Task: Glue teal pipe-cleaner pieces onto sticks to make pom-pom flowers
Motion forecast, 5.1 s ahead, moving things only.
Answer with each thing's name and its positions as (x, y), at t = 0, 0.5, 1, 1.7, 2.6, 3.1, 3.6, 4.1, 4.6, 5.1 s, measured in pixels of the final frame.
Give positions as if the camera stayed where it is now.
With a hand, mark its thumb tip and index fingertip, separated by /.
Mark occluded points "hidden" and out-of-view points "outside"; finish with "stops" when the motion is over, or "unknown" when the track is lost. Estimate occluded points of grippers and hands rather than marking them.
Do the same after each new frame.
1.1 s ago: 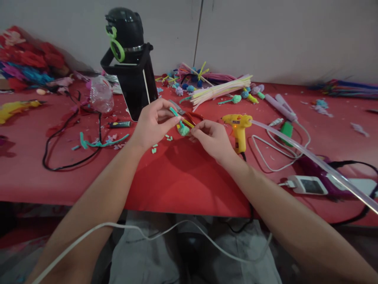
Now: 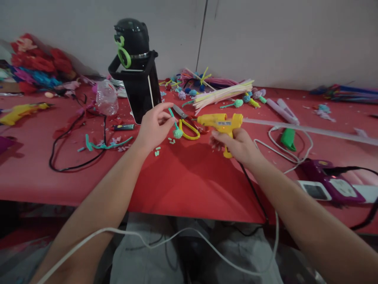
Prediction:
teal pipe-cleaner flower with stem: (177, 129) (180, 130) (180, 129) (180, 129) (174, 123) (171, 123) (162, 117) (175, 126) (181, 131) (185, 134)
yellow hot glue gun: (225, 126) (215, 135) (216, 136) (216, 136) (237, 127) stops
left hand: (174, 120)/(176, 108) (176, 121)/(178, 108) (177, 122)/(180, 108) (176, 121)/(179, 108) (171, 116)/(170, 102) (168, 115)/(168, 99) (157, 108)/(152, 94) (170, 118)/(169, 103) (179, 123)/(179, 109) (183, 126)/(183, 111)
right hand: (210, 133)/(212, 141) (203, 142)/(209, 151) (203, 142)/(212, 153) (203, 143)/(212, 153) (224, 135)/(238, 139) (202, 163)/(205, 169) (164, 146)/(159, 147) (193, 142)/(188, 140) (197, 135)/(200, 136) (196, 133)/(197, 136)

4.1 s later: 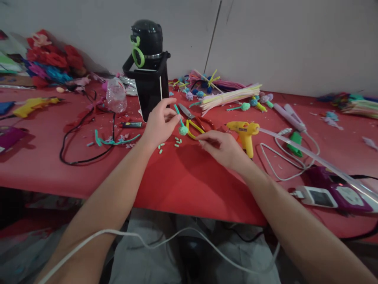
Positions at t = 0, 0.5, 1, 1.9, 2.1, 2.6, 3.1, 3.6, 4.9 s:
teal pipe-cleaner flower with stem: (182, 125) (189, 131) (193, 134) (194, 137) (193, 136) (192, 129) stops
left hand: (178, 117)/(178, 103) (187, 122)/(188, 108) (191, 125)/(192, 111) (193, 127)/(194, 116) (192, 127)/(192, 116) (188, 121)/(187, 113) (191, 123)/(188, 116) stops
right hand: (201, 142)/(195, 140) (205, 135)/(208, 136) (204, 133)/(205, 136) (199, 136)/(198, 138) (197, 138)/(197, 140) (204, 133)/(203, 135) (202, 135)/(198, 136) (204, 133)/(201, 136) (205, 133)/(201, 137)

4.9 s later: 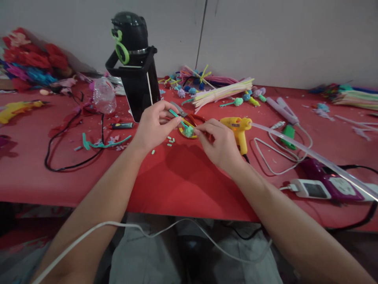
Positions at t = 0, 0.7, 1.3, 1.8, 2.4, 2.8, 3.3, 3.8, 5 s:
teal pipe-cleaner flower with stem: (186, 127) (185, 125) (189, 129) (189, 129) (175, 122) (176, 123) (176, 125) (178, 127) (179, 130)
yellow hot glue gun: (238, 127) (238, 127) (238, 127) (238, 127) (238, 127) (238, 127) (228, 124) (216, 135) (214, 138)
left hand: (182, 121)/(177, 115) (180, 119)/(178, 110) (184, 124)/(184, 115) (186, 125)/(185, 117) (169, 112)/(167, 101) (170, 114)/(169, 104) (171, 116)/(171, 103) (174, 118)/(178, 109) (176, 119)/(179, 113)
right hand: (198, 131)/(194, 135) (193, 131)/(195, 138) (192, 136)/(194, 136) (194, 136)/(194, 136) (211, 149)/(211, 152) (251, 145)/(263, 161) (219, 134)/(231, 139) (203, 142)/(207, 150) (201, 143)/(206, 150)

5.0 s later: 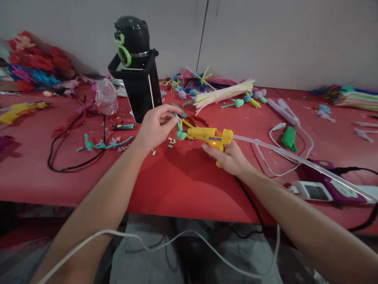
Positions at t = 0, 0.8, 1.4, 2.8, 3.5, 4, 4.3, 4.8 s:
teal pipe-cleaner flower with stem: (180, 131) (172, 121) (171, 121) (180, 136) (180, 142) (182, 143) (183, 132) (184, 132)
yellow hot glue gun: (215, 140) (232, 128) (239, 127) stops
small teal pipe-cleaner piece: hidden hidden hidden (194, 125) (192, 126) (192, 126) (191, 130) (190, 131)
left hand: (177, 120)/(180, 115) (166, 110)/(169, 105) (165, 110)/(168, 104) (182, 124)/(185, 125) (191, 129)/(189, 133) (191, 127)/(191, 130) (186, 124)/(186, 117) (186, 124)/(185, 118)
right hand: (202, 144)/(206, 151) (220, 135)/(224, 139) (219, 160)/(223, 165) (200, 123)/(200, 129) (193, 127)/(195, 131) (195, 126)/(198, 133) (196, 130)/(196, 134) (192, 131)/(193, 136)

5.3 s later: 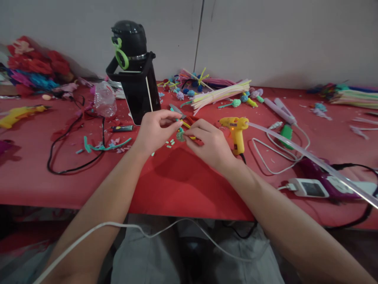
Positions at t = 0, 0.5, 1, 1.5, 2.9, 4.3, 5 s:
teal pipe-cleaner flower with stem: (180, 132) (182, 129) (185, 133) (185, 132) (184, 132) (187, 128) (187, 128)
left hand: (183, 125)/(182, 118) (181, 121)/(181, 117) (186, 125)/(187, 123) (185, 125)/(187, 124) (183, 124)/(185, 122) (187, 132)/(190, 117) (187, 132)/(190, 118)
right hand: (186, 135)/(183, 141) (190, 129)/(195, 134) (188, 136)/(198, 137) (192, 134)/(197, 136) (192, 133)/(188, 136) (190, 131)/(198, 133) (191, 131)/(199, 134)

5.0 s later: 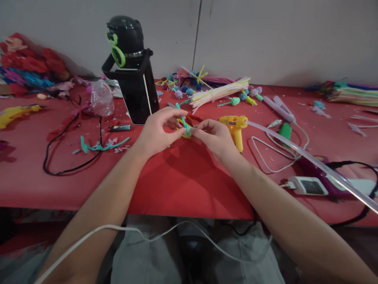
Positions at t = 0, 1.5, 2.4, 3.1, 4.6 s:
teal pipe-cleaner flower with stem: (186, 127) (186, 128) (183, 131) (175, 127) (176, 130)
yellow hot glue gun: (235, 125) (235, 125) (235, 125) (235, 125) (212, 135)
left hand: (186, 131)/(189, 116) (184, 131)/(191, 116) (181, 122)/(186, 117) (172, 117)/(178, 111) (175, 119)/(180, 113)
right hand: (189, 130)/(198, 132) (188, 132)/(197, 134) (191, 134)/(192, 134) (207, 138)/(215, 148) (205, 148)/(205, 149)

